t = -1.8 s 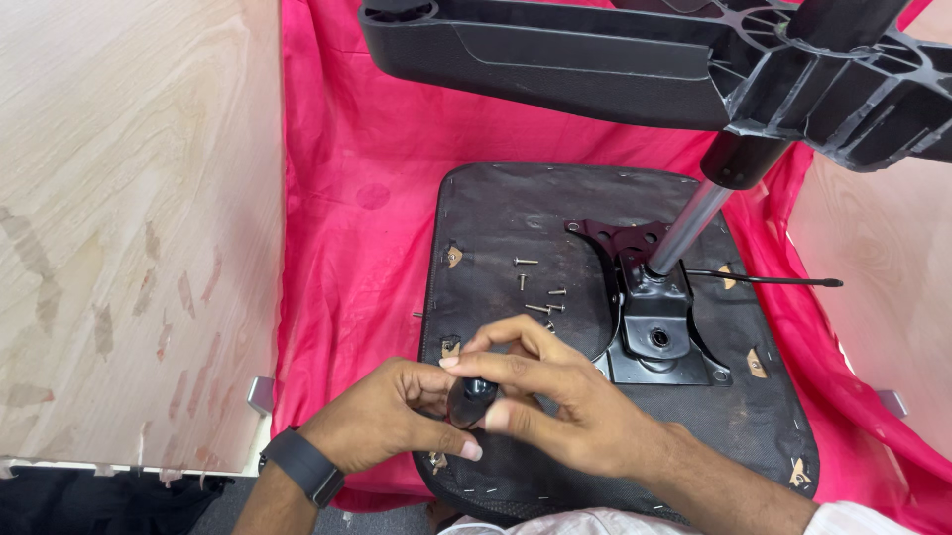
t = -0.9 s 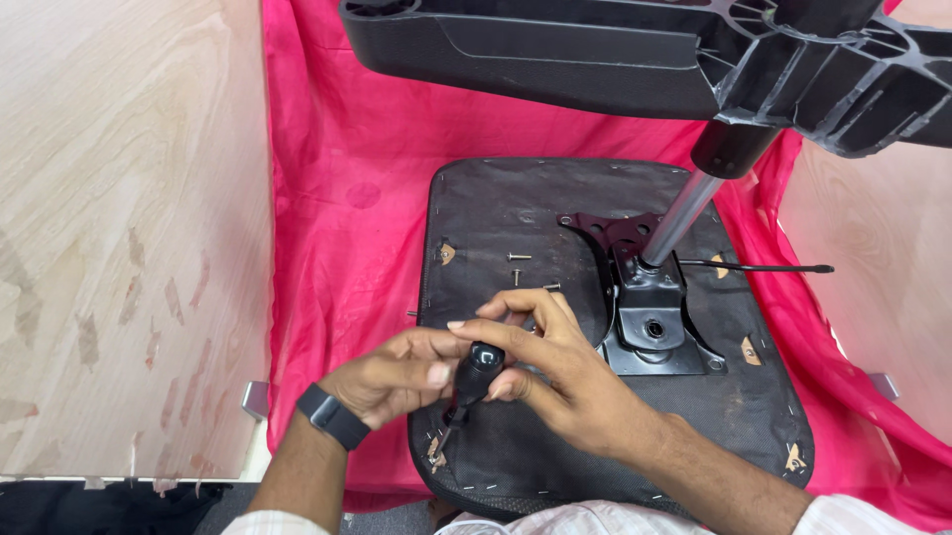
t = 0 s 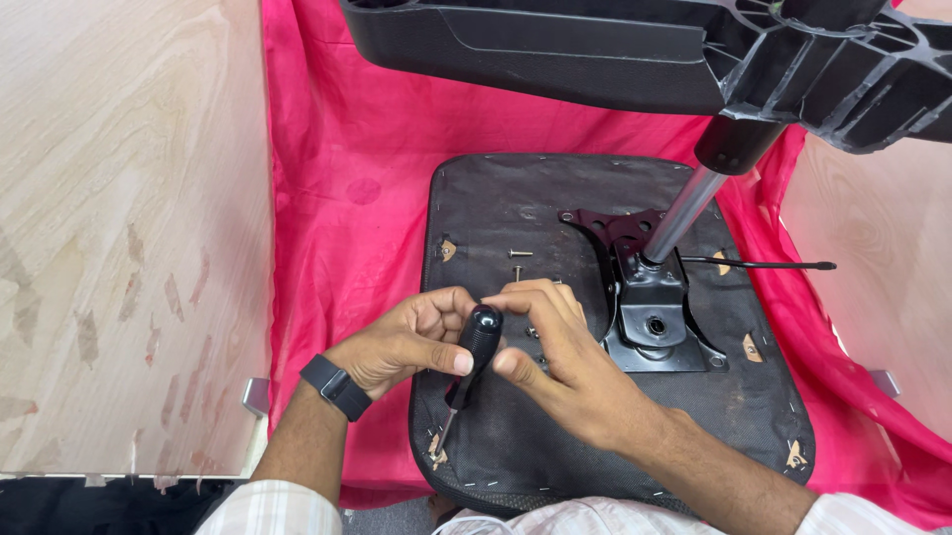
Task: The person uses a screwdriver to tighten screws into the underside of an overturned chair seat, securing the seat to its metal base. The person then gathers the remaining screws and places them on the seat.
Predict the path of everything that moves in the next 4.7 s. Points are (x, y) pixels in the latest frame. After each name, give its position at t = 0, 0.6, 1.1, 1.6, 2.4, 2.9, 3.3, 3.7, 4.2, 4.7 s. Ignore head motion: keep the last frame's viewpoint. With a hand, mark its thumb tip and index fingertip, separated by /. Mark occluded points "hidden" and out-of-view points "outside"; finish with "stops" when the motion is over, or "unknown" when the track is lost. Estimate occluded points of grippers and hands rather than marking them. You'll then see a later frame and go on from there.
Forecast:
black-handled screwdriver: (469, 366) (460, 383) (452, 378) (455, 378) (449, 381) (454, 382) (450, 382) (454, 373) stops
left hand: (467, 364)/(480, 326) (456, 392)/(489, 343) (440, 375)/(487, 337) (437, 389)/(486, 339) (441, 383)/(473, 355) (440, 378)/(488, 351) (449, 395)/(491, 351) (472, 389)/(501, 326) (457, 371)/(491, 325) (450, 366)/(492, 350)
right hand: (490, 363)/(490, 304) (484, 374)/(449, 323) (510, 347)/(451, 325) (476, 374)/(451, 329) (467, 388)/(433, 338) (497, 362)/(447, 321) (478, 370)/(446, 342) (471, 377)/(456, 321) (488, 357)/(471, 315) (487, 356)/(462, 325)

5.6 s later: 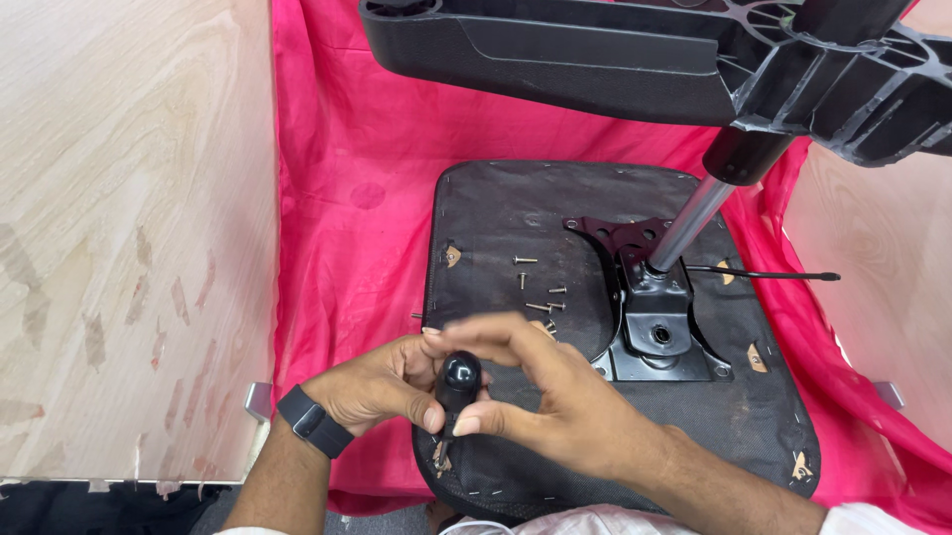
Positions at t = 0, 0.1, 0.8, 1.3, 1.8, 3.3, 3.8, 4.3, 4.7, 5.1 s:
left hand: (442, 421)/(484, 367) (443, 428)/(486, 360) (434, 434)/(480, 380) (439, 437)/(485, 364) (458, 407)/(492, 363) (451, 386)/(500, 347) (439, 407)/(490, 361) (438, 371)/(483, 372) (421, 369)/(479, 372) (429, 399)/(480, 369)
right hand: (463, 421)/(448, 337) (456, 423)/(444, 354) (470, 435)/(445, 368) (459, 448)/(427, 356) (473, 408)/(455, 341) (473, 392)/(471, 343) (460, 428)/(446, 369) (476, 394)/(455, 355) (465, 382)/(447, 352) (462, 417)/(444, 349)

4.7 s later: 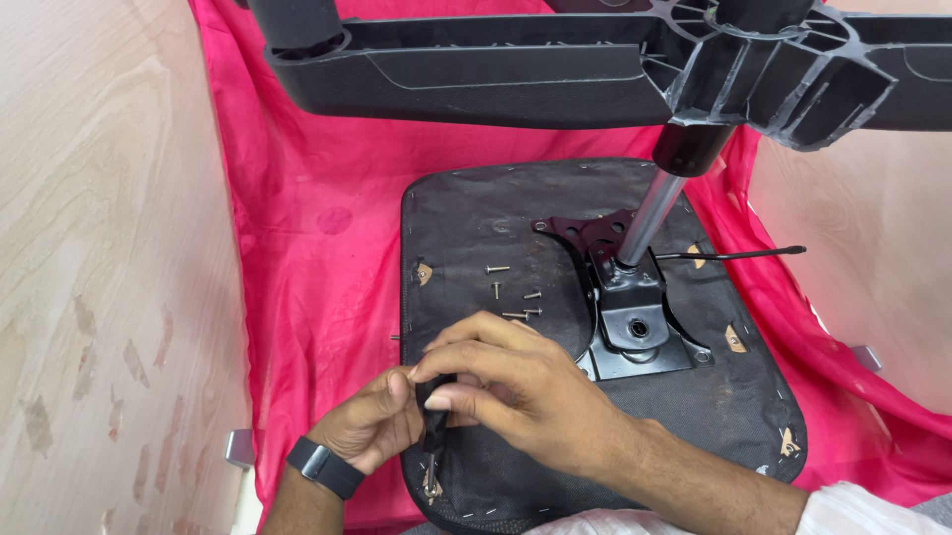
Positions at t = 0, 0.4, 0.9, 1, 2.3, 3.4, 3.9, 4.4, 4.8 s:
black-handled screwdriver: (434, 421) (433, 417) (427, 416) (434, 414) (441, 380) (432, 340) (431, 325) (433, 334) (431, 335)
silver screw: (430, 492) (432, 492) (432, 491) (433, 490) (429, 482) (426, 481) (430, 469) stops
left hand: (397, 391)/(459, 384) (408, 420)/(461, 380) (400, 417)/(469, 372) (412, 418)/(470, 373) (432, 335)/(474, 331) (432, 308)/(431, 285) (418, 287)/(398, 284) (421, 307)/(394, 296) (423, 310)/(397, 298)
right hand: (437, 402)/(416, 374) (437, 439)/(412, 372) (436, 431)/(416, 369) (433, 420)/(418, 363) (457, 350)/(434, 314) (468, 309)/(478, 298) (437, 524)/(414, 505) (442, 492)/(430, 474) (439, 486)/(432, 465)

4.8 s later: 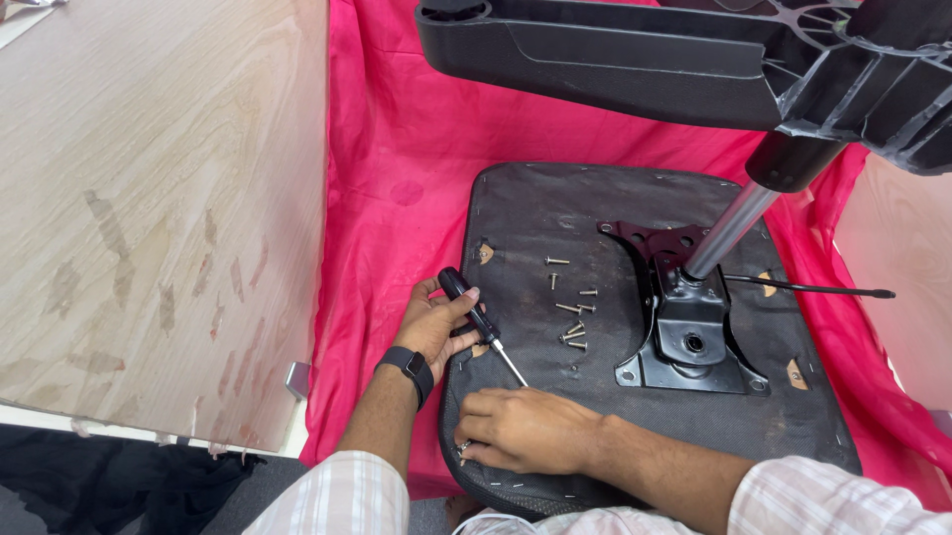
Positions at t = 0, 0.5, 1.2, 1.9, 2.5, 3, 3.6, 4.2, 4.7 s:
left hand: (476, 292)/(449, 278) (488, 297)/(454, 282) (489, 304)/(453, 279) (502, 307)/(456, 266) stops
right hand: (470, 463)/(465, 442) (467, 461)/(462, 445) (459, 463)/(454, 443) (461, 459)/(460, 435) (465, 481)/(439, 436) (461, 465)/(441, 443) (457, 463)/(437, 421) (458, 469)/(442, 423) (456, 470)/(436, 437)

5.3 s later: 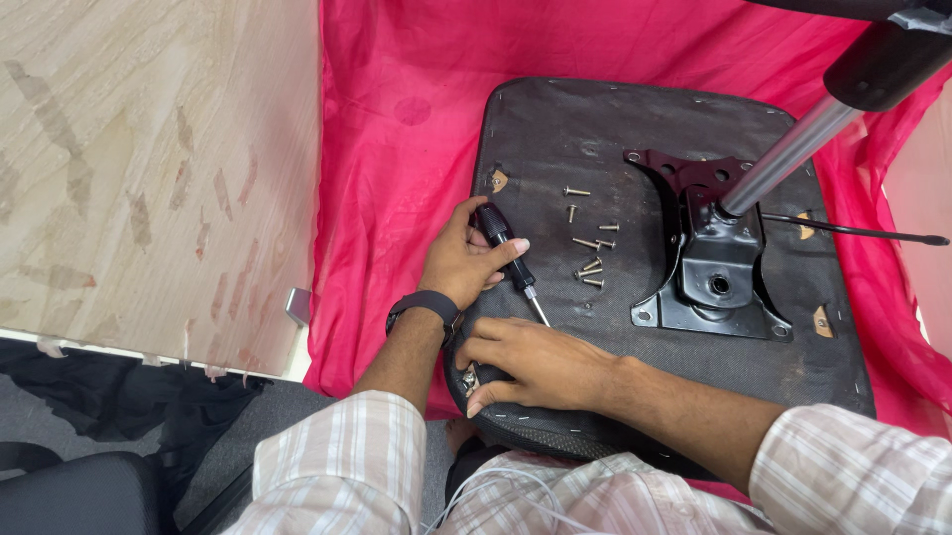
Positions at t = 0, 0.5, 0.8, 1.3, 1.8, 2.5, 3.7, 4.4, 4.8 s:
right hand: (472, 411)/(461, 371) (479, 409)/(464, 366) (474, 400)/(461, 383) (472, 396)/(468, 378) (474, 402)/(449, 378) (499, 393)/(471, 394) (494, 399)/(462, 394) (496, 400)/(463, 399) (502, 408)/(473, 412)

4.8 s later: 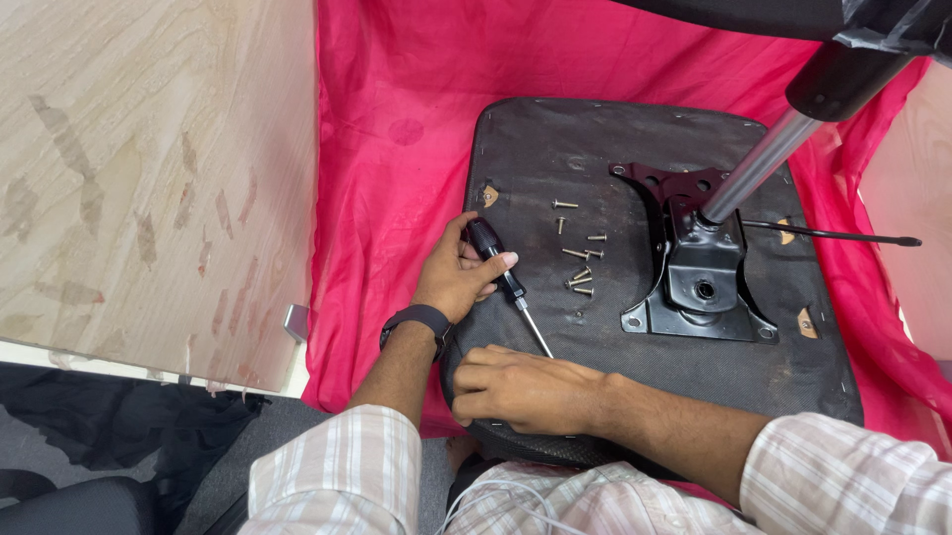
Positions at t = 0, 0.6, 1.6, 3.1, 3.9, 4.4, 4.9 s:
silver screw: hidden (464, 387) (467, 388) (542, 250) hidden hidden hidden
left hand: (513, 259)/(472, 216) (513, 259)/(472, 216) (514, 262)/(474, 218) (520, 257)/(479, 215) (625, 300)/(591, 224) (617, 246)/(614, 218) (622, 274)/(613, 230)
right hand: (497, 416)/(468, 420) (473, 402)/(463, 383) (458, 414)/(459, 397) (548, 259)/(543, 235) (631, 246)/(628, 215) (741, 232)/(773, 209) (714, 213)/(726, 190)

